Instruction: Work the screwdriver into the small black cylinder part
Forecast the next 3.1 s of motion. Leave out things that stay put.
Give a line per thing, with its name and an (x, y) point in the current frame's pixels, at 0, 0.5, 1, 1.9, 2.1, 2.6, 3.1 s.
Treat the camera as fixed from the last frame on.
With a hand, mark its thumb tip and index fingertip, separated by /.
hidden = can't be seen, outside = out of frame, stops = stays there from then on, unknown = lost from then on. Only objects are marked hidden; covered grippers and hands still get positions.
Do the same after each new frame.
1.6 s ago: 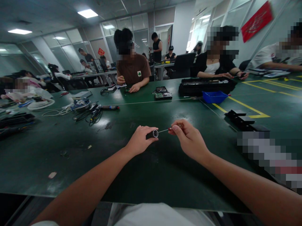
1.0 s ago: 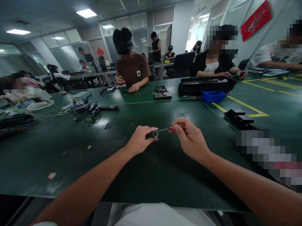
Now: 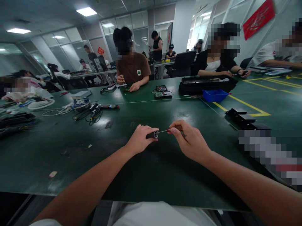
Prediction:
small black cylinder with silver rim: (153, 135) (153, 133) (153, 132) (152, 132) (152, 132) (146, 125) (154, 132)
red-handled screwdriver: (168, 131) (170, 129) (170, 126) (173, 127) (174, 126) (175, 124) (178, 122)
small round metal insert: hidden hidden hidden (156, 132) (157, 132) (162, 134) (162, 134)
left hand: (156, 139)/(159, 130) (157, 138)/(159, 129) (156, 137)/(158, 127) (155, 136)/(157, 128) (156, 136)/(157, 128) (151, 127)/(150, 120) (159, 135)/(159, 133)
right hand: (172, 129)/(170, 129) (173, 125)/(171, 126) (173, 120)/(170, 124) (176, 120)/(173, 124) (177, 119)/(174, 123) (179, 118)/(176, 122) (185, 116)/(180, 119)

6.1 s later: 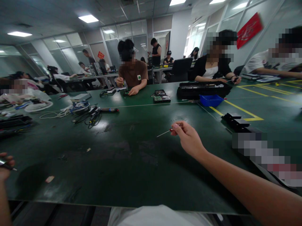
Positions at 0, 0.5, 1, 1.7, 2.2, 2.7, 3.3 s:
small black cylinder with silver rim: hidden hidden (51, 133) (140, 124) (152, 131) (154, 135) (153, 135)
red-handled screwdriver: (171, 131) (171, 130) (170, 131) (171, 130) (174, 136) (174, 127) (170, 131)
right hand: (174, 124)/(171, 128) (173, 125)/(170, 128) (171, 125)/(170, 129) (171, 127)/(169, 125) (171, 128)/(173, 134) (178, 122)/(175, 123) (171, 128)/(176, 136)

